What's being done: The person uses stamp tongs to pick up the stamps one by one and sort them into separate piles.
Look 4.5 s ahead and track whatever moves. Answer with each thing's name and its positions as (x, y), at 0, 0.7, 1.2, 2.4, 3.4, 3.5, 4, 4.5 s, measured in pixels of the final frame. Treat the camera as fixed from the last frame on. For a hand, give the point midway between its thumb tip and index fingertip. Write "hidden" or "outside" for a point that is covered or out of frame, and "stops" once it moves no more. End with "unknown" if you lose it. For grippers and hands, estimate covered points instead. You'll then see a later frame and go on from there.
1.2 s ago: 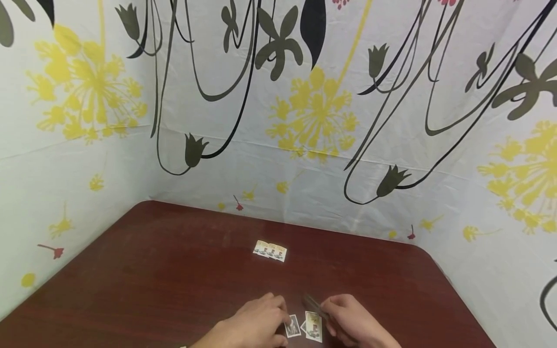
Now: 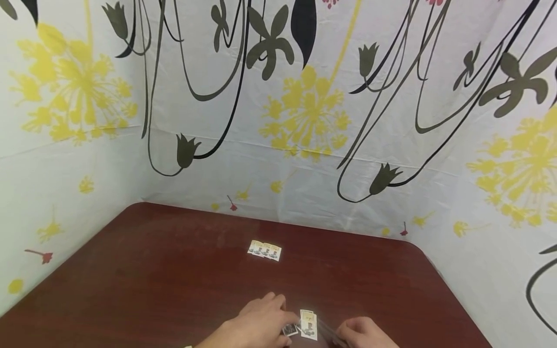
metal stamp tongs: (330, 333) (329, 338) (323, 344) (318, 345) stops
right hand: (348, 337) (350, 344) outside outside stops

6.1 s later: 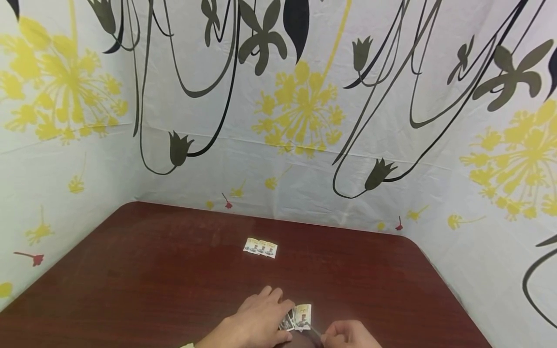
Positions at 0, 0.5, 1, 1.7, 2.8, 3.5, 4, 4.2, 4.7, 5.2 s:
metal stamp tongs: (317, 334) (321, 327) (324, 321) (320, 309) (310, 292) (305, 285) (303, 283) (303, 281) (300, 275) (297, 270)
yellow and white portrait stamp: (303, 317) (308, 309) (310, 303) (306, 293) (296, 276) (291, 270) (290, 268) (290, 266) (288, 262) (286, 258)
right hand: (328, 345) (332, 338) (333, 333) (328, 321) (318, 302) (311, 293) (309, 290) (309, 289) (307, 284) (305, 277)

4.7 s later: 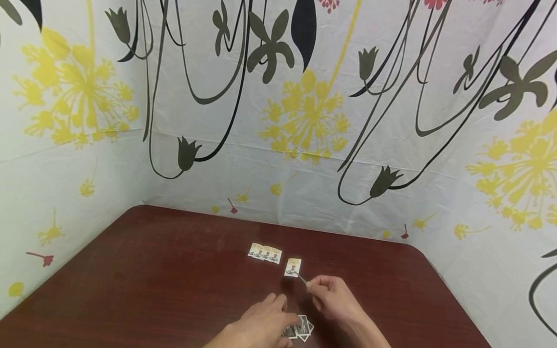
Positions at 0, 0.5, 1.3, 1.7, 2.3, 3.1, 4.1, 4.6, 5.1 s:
metal stamp tongs: (305, 281) (302, 276) (297, 269) (295, 267) (293, 266) (291, 266) (290, 267) (293, 268) (303, 274)
yellow and white portrait stamp: (292, 268) (291, 263) (286, 258) (285, 256) (283, 256) stops
right hand: (312, 290) (309, 283) (304, 275) (302, 273) (300, 271) (297, 269) (296, 271) (300, 272) (309, 278)

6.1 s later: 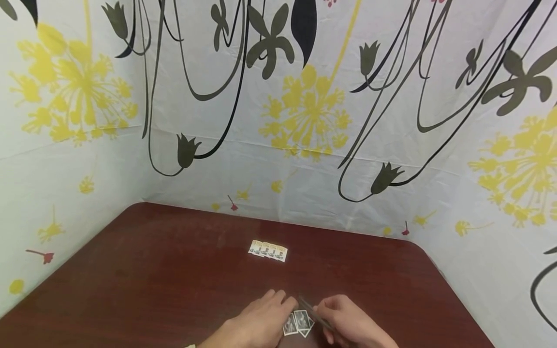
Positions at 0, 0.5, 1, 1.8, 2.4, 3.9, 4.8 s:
metal stamp tongs: (312, 310) (319, 332) (311, 340) (305, 342) (303, 340) (303, 338) (316, 330)
dark gray stamp with white border: (290, 326) (290, 326) (290, 326) (290, 326) (290, 326) (292, 324) (303, 312)
right hand: (320, 319) (323, 332) (323, 347) outside outside (316, 347) (327, 337)

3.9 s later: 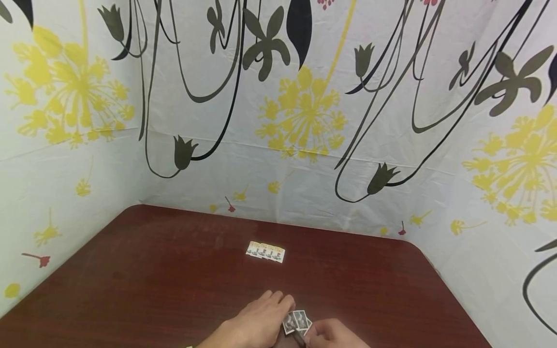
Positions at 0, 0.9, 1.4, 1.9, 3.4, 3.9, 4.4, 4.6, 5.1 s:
metal stamp tongs: (300, 338) (314, 330) (319, 318) (318, 312) (344, 304) (357, 304) (366, 305) (368, 304) (370, 303)
dark gray stamp with white border: (290, 324) (301, 312) (307, 302) (306, 294) (333, 278) (346, 278) (355, 278) (359, 278) (362, 279)
right hand: (314, 347) (324, 337) (328, 329) (325, 321) (344, 303) (356, 302) (366, 300) (369, 299) (372, 299)

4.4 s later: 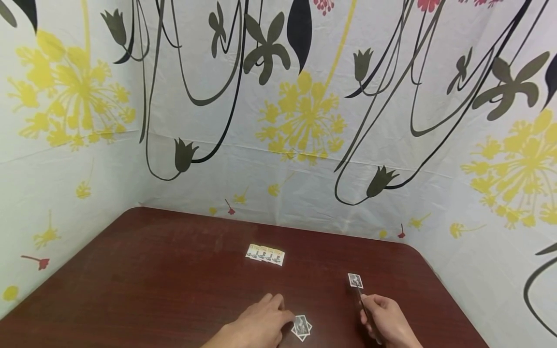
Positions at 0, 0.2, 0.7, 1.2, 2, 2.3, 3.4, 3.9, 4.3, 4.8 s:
metal stamp tongs: (366, 307) (368, 307) (370, 306) (370, 304) (370, 303) (369, 305) (348, 317) (329, 337) stops
right hand: (365, 303) (369, 302) (372, 302) (372, 300) (371, 300) (370, 301) (353, 321) (342, 338) (338, 345) (337, 340)

